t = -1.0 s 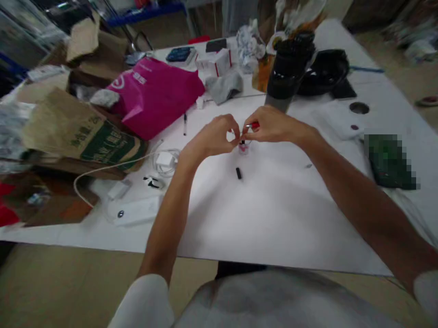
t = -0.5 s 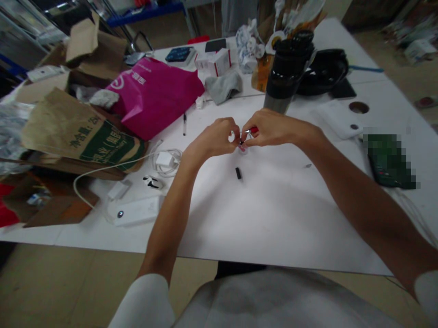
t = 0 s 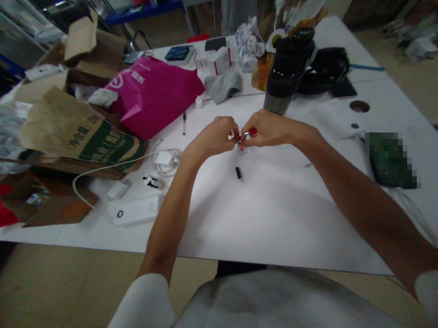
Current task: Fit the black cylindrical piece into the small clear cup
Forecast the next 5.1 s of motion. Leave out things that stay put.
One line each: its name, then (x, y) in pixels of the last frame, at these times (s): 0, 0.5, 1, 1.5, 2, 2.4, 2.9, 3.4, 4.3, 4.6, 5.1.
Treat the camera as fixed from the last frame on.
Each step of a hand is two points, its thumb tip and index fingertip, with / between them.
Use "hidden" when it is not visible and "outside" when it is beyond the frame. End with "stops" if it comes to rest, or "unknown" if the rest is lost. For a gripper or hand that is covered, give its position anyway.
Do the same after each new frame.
red cylindrical piece: (252, 131) (251, 131) (255, 133) (256, 128) (255, 125) (257, 125) (258, 124) (258, 130) (257, 131) (258, 123) (265, 111)
black cylindrical piece: (240, 140) (241, 141) (241, 141) (241, 142) (243, 141) (243, 142) (244, 142) (243, 143) (244, 143) (244, 141) (246, 130)
right hand: (244, 145)/(242, 147) (242, 144)/(242, 145) (246, 145)/(240, 147) (244, 141)/(242, 141) (244, 139)/(241, 138) (245, 137)/(243, 137) (246, 135)/(245, 135) (247, 144)/(247, 144) (243, 145)/(242, 145) (245, 136)/(244, 137) (242, 126)/(244, 122)

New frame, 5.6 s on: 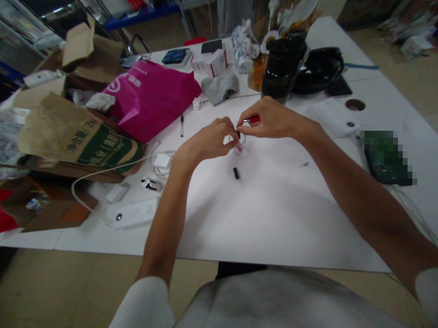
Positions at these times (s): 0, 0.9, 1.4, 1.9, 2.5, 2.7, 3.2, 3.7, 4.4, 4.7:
black cylindrical piece: (236, 173) (236, 173) (234, 170) (237, 164) (225, 154) (227, 153) (238, 156) (246, 160) (264, 170) (265, 172)
red cylindrical piece: (254, 119) (273, 109) (277, 157) (279, 151) (236, 139) stops
small translucent cap: (305, 164) (305, 164) (305, 164) (305, 164) (305, 164) (305, 164) (301, 166) (294, 162) (274, 170) (275, 170)
left hand: (234, 144)/(239, 145) (239, 149)/(233, 150) (244, 174)/(229, 179) (238, 169)/(232, 174) (228, 159)/(223, 166) (229, 159)/(225, 166) (241, 164)/(236, 159) (242, 166)/(244, 161) (254, 175)/(260, 170) (254, 176)/(262, 171)
right hand: (239, 132)/(237, 131) (271, 83)/(255, 85) (287, 155)/(289, 149) (283, 148)/(285, 142) (233, 126)/(236, 120) (261, 118)/(264, 113) (301, 170)/(306, 161) (293, 162)/(295, 158) (274, 174)/(277, 172) (275, 175)/(276, 173)

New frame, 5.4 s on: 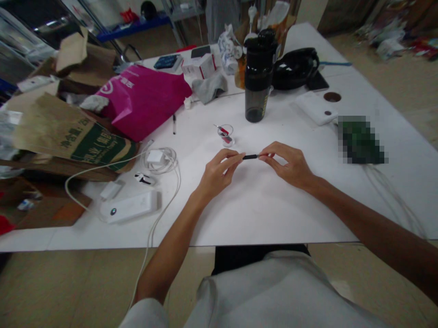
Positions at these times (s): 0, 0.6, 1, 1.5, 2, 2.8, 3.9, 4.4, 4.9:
black cylindrical piece: (250, 157) (253, 159) (252, 157) (253, 158) (221, 140) (216, 110) (222, 133) stops
left hand: (240, 163)/(249, 154) (242, 163)/(251, 156) (242, 163)/(250, 156) (245, 163)/(251, 157) (224, 150)/(223, 145) (196, 133)/(205, 140) (202, 134)/(208, 141) stops
right hand: (259, 159)/(259, 159) (262, 156)/(264, 163) (262, 156)/(263, 163) (262, 158)/(263, 160) (218, 129)/(226, 134) (204, 102)/(218, 103) (212, 132)/(222, 131) (216, 141)/(219, 134) (221, 136)/(223, 135)

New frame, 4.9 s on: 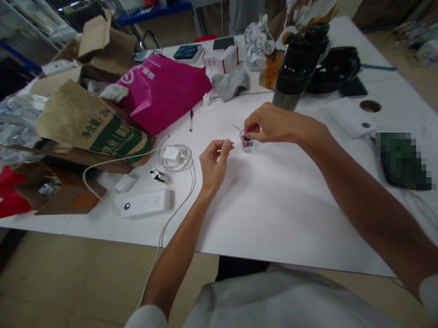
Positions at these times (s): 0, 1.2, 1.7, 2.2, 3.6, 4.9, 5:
left hand: (230, 139)/(232, 146) (253, 151)/(248, 138) (254, 152)/(249, 140) (254, 152)/(249, 138) (251, 153)/(248, 140) (252, 156)/(251, 137) (252, 155)/(252, 141)
right hand: (244, 140)/(245, 139) (248, 142)/(247, 144) (247, 146)/(248, 148) (247, 140)/(247, 142) (250, 124)/(247, 127) (253, 133)/(255, 136) (253, 135)/(255, 137)

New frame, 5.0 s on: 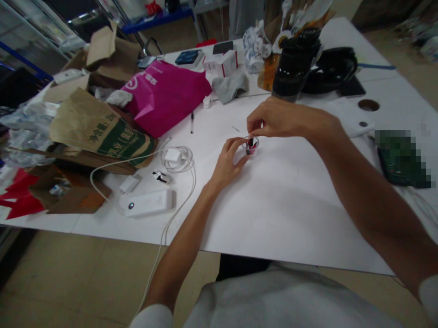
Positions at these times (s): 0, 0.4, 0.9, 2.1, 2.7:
left hand: (250, 155)/(250, 141) (248, 154)/(250, 140) (252, 155)/(250, 140) (245, 153)/(250, 144) (245, 151)/(240, 139)
right hand: (250, 135)/(253, 138) (247, 139)/(249, 141) (250, 138)/(250, 138) (245, 141)/(246, 140) (244, 144)/(249, 138)

